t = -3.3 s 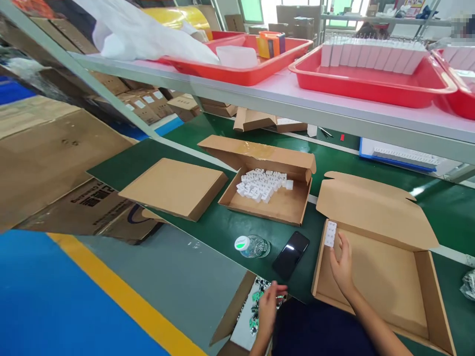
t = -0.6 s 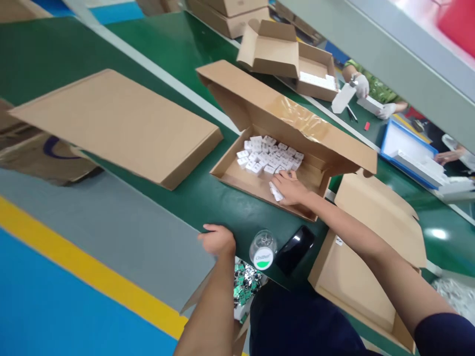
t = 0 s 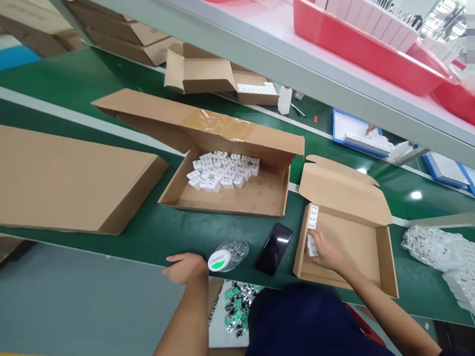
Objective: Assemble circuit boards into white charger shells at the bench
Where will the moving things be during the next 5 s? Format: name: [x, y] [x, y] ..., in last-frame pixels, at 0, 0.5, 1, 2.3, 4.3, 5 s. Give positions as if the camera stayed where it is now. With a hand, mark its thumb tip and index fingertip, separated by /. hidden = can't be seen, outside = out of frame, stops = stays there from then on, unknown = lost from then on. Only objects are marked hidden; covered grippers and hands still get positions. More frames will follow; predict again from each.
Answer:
second bunch of white chargers: [312, 245] [308, 237] [303, 239] stops
third bunch of white chargers: hidden hidden hidden [251, 194] [310, 257] [301, 254]
left hand: [173, 259]/[170, 267] [175, 259]/[171, 268] [175, 259]/[173, 268] [174, 259]/[174, 268] [187, 247]/[178, 254] [170, 263]/[168, 273]
right hand: [313, 256]/[307, 234] [307, 244]/[320, 223] [263, 189]/[257, 179] [251, 195]/[244, 191] [306, 268]/[311, 245] [311, 245]/[307, 246]

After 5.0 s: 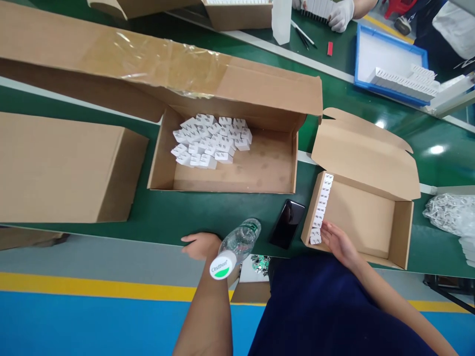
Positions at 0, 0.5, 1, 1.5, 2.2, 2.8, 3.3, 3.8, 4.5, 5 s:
fourth bunch of white chargers: hidden hidden hidden hidden [255, 157] [227, 176] [216, 163] [214, 168] [331, 199] [335, 196]
right hand: [326, 225]/[320, 223] [314, 240]/[318, 222] [311, 250]/[314, 228] [288, 187]/[280, 184] [256, 157]/[251, 155] [229, 180]/[220, 171] [215, 174]/[210, 158] [217, 182]/[211, 160] [331, 217]/[328, 197] [330, 208]/[331, 188]

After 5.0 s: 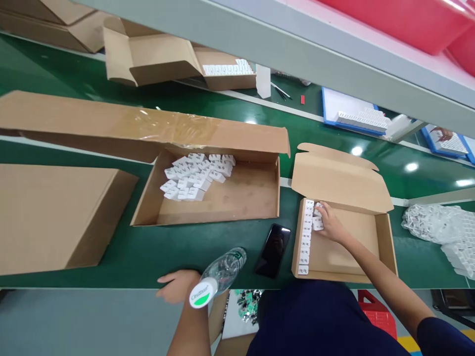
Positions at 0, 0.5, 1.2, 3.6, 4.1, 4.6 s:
left hand: [164, 284]/[163, 286] [163, 281]/[158, 278] [167, 276]/[169, 284] [168, 262]/[164, 266] [164, 279]/[166, 286] [167, 275]/[168, 283]
right hand: [315, 228]/[313, 210] [312, 224]/[324, 203] [267, 209]/[266, 201] [316, 254]/[320, 228] [308, 244]/[320, 225] [299, 235]/[293, 216]

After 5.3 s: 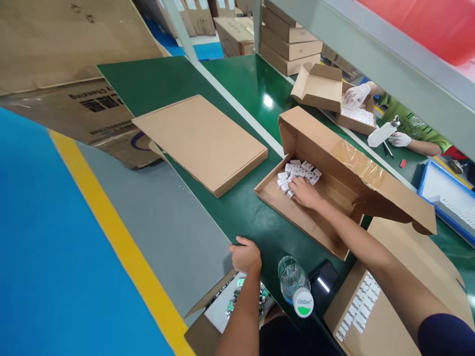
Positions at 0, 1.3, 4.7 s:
sixth bunch of white chargers: [289, 187] [280, 190] [383, 292]
left hand: [241, 238]/[236, 245] [241, 238]/[236, 245] [256, 226]/[241, 228]
right hand: [291, 196]/[288, 188] [287, 200]/[273, 185] [394, 287]/[389, 282]

